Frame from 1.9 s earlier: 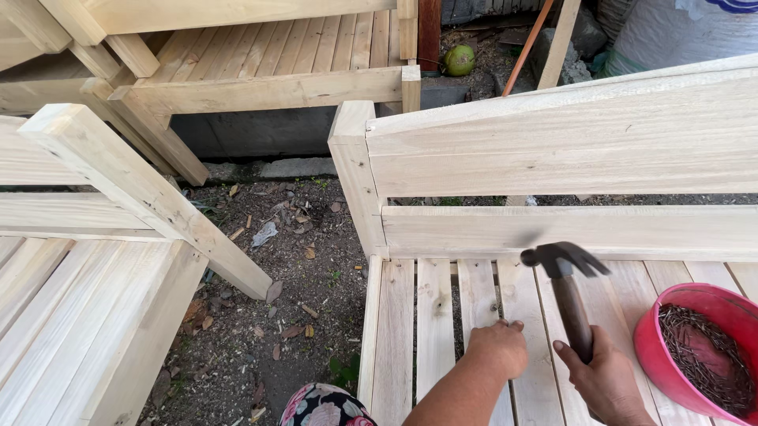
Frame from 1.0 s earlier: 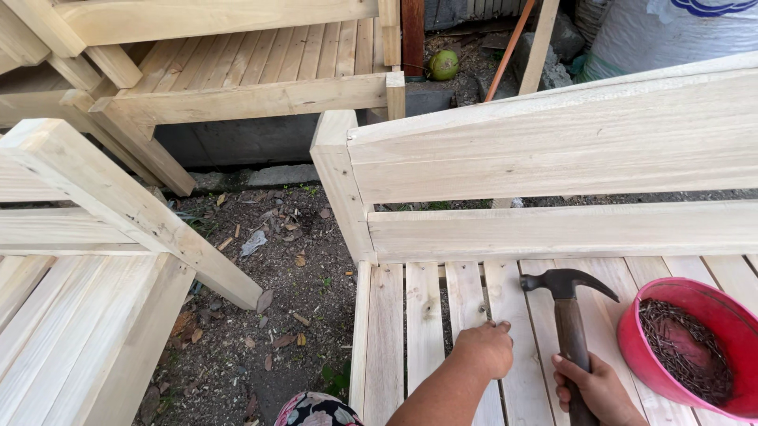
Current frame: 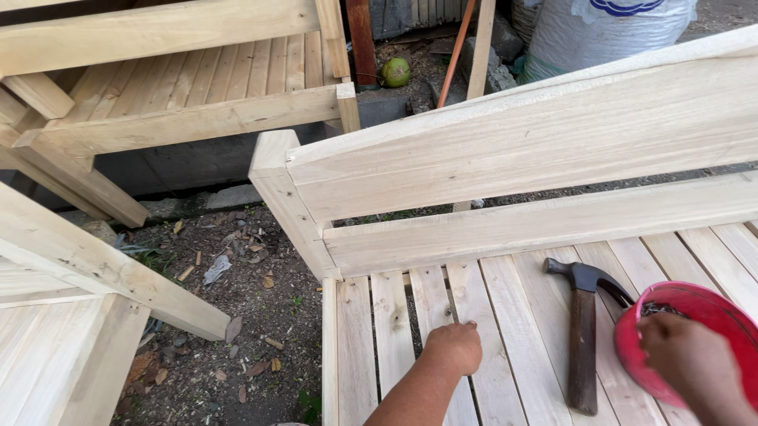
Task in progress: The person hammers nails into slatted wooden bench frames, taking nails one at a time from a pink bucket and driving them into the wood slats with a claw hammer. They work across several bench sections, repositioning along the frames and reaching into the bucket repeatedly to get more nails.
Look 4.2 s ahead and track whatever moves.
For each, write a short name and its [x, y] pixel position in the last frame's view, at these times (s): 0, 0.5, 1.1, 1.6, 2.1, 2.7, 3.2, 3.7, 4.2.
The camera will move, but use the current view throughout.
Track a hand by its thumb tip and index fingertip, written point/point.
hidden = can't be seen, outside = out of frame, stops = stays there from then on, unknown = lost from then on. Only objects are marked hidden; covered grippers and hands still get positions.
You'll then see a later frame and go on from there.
small metal nail: hidden hidden hidden hidden hidden hidden [502, 296] [501, 311] [475, 289]
left hand: [461, 350]/[467, 327] [468, 348]/[474, 323] [467, 334]/[479, 327] [458, 335]/[474, 320] [459, 328]/[476, 313] [531, 302]/[537, 286] [502, 300]/[508, 289] [507, 312]/[504, 312] [484, 289]/[484, 289]
right hand: [642, 328]/[642, 326] [624, 311]/[623, 307] [672, 285]/[673, 296] [655, 304]/[656, 301] [645, 328]/[652, 324] [586, 290]/[581, 282] [511, 297]/[516, 269] [511, 308]/[515, 282] [568, 327]/[606, 302]

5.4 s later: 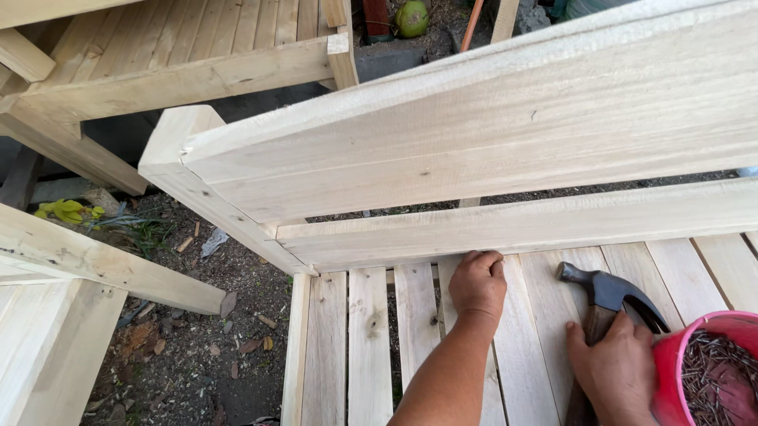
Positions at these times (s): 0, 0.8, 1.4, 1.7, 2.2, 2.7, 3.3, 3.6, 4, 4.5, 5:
claw hammer with dark wooden handle: [598, 329] [586, 336] [569, 315] [563, 314] [572, 304] [552, 296] [562, 295] [570, 295] [569, 294] [548, 296] [573, 329]
left hand: [499, 261]/[499, 258] [502, 266]/[502, 263] [507, 268]/[506, 268] [507, 267]/[507, 267] [500, 319]/[501, 298] [505, 318]/[503, 299] [505, 313]/[506, 294] [505, 312]/[506, 296] [505, 314]/[506, 296] [504, 312]/[506, 293] [484, 299]/[485, 289]
right hand: [572, 324]/[625, 321] [560, 376]/[571, 359] [551, 351]/[580, 339] [551, 347]/[576, 339] [552, 334]/[577, 337] [540, 325]/[562, 331] [549, 321]/[572, 320] [551, 322]/[574, 322] [550, 320]/[570, 325] [536, 325]/[555, 328] [584, 335]/[591, 344]

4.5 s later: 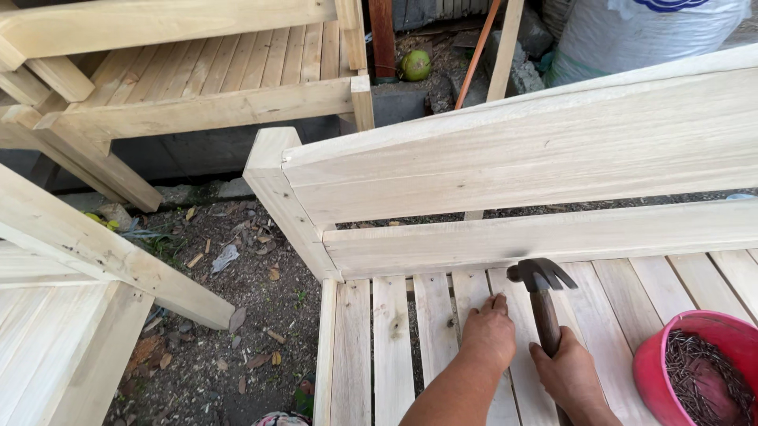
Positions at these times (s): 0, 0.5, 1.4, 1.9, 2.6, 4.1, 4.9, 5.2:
claw hammer with dark wooden handle: [544, 314] [568, 344] [568, 344] [568, 344] [568, 344] [603, 335] [599, 343] [603, 350]
small metal nail: hidden hidden hidden [661, 339] [560, 313] [531, 294] hidden hidden
left hand: [501, 336]/[502, 318] [481, 323]/[482, 314] [486, 320]/[509, 315] [558, 317]/[564, 306] [568, 313]/[576, 309] [531, 296]/[531, 294] [537, 297]/[534, 297] [540, 298]/[538, 301]
right hand: [531, 349]/[549, 352] [576, 359]/[583, 368] [669, 357]/[671, 359] [670, 337]/[649, 334] [584, 316]/[565, 316] [586, 370]/[611, 351] [579, 383]/[606, 371] [581, 378]/[610, 369]

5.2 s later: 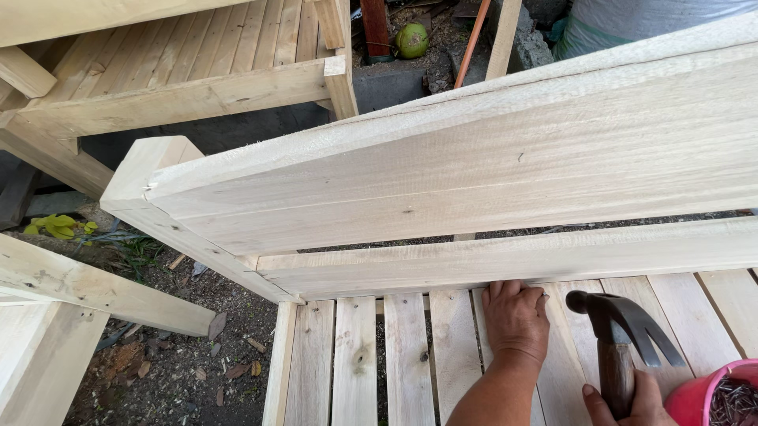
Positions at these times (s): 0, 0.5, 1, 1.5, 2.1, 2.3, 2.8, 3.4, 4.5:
claw hammer with dark wooden handle: [616, 362] [585, 352] [585, 334] [592, 328] [582, 323] [594, 315] [584, 324] [594, 320] [580, 318]
left hand: [547, 299]/[544, 302] [543, 299]/[543, 304] [511, 353]/[530, 319] [532, 348]/[538, 311] [533, 343]/[542, 306] [533, 339]/[542, 303] [539, 342]/[544, 307] [535, 343]/[542, 306] [529, 339]/[543, 306]
right hand: [591, 382]/[624, 373] [571, 377]/[598, 350] [571, 358]/[599, 347] [576, 350]/[604, 340] [573, 342]/[602, 331] [578, 338]/[608, 331] [575, 344]/[603, 334] [576, 340]/[605, 332] [569, 338]/[597, 332]

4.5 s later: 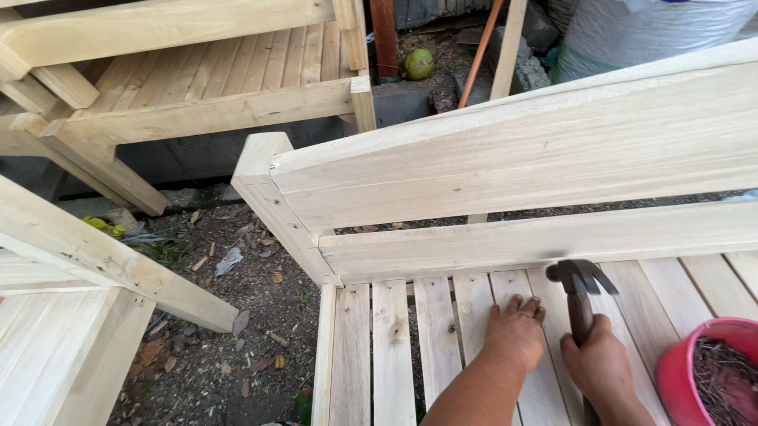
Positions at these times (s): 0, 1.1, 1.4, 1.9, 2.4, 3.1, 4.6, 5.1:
claw hammer with dark wooden handle: [580, 312] [580, 301] [593, 316] [594, 310] [588, 316] [526, 303] [460, 302] [459, 299]
left hand: [532, 339]/[544, 309] [473, 343]/[478, 315] [466, 353]/[476, 322] [474, 348]/[482, 317] [463, 346]/[472, 318] [467, 349]/[472, 315] [448, 345]/[444, 317] [447, 356]/[434, 319]
right hand: [569, 337]/[595, 332] [568, 321]/[592, 314] [580, 336]/[604, 326] [579, 334]/[603, 328] [566, 334]/[583, 345] [519, 327]/[536, 337] [460, 324]/[478, 331] [459, 321]/[477, 325]

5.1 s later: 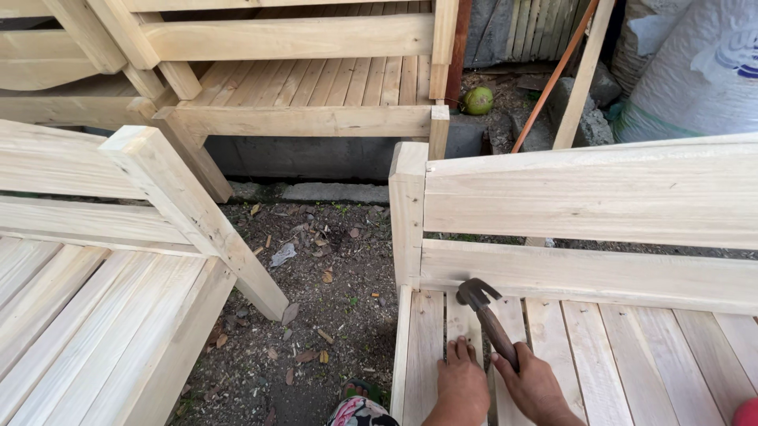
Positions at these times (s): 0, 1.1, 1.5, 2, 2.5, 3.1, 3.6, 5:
claw hammer with dark wooden handle: [494, 330] [471, 321] [462, 319] [567, 370] [643, 370] [642, 370] [615, 362] outside
left hand: [475, 385]/[465, 346] [481, 378]/[478, 343] [474, 364]/[466, 348] [454, 375]/[453, 359] [457, 370]/[452, 356] [455, 372]/[453, 362] [457, 372]/[456, 367] [541, 403]/[560, 382]
right hand: [493, 352]/[510, 360] [474, 341]/[485, 344] [469, 344]/[482, 357] [567, 394]/[571, 400] [632, 384]/[645, 408] [626, 386]/[632, 416] [601, 378]/[603, 398] outside

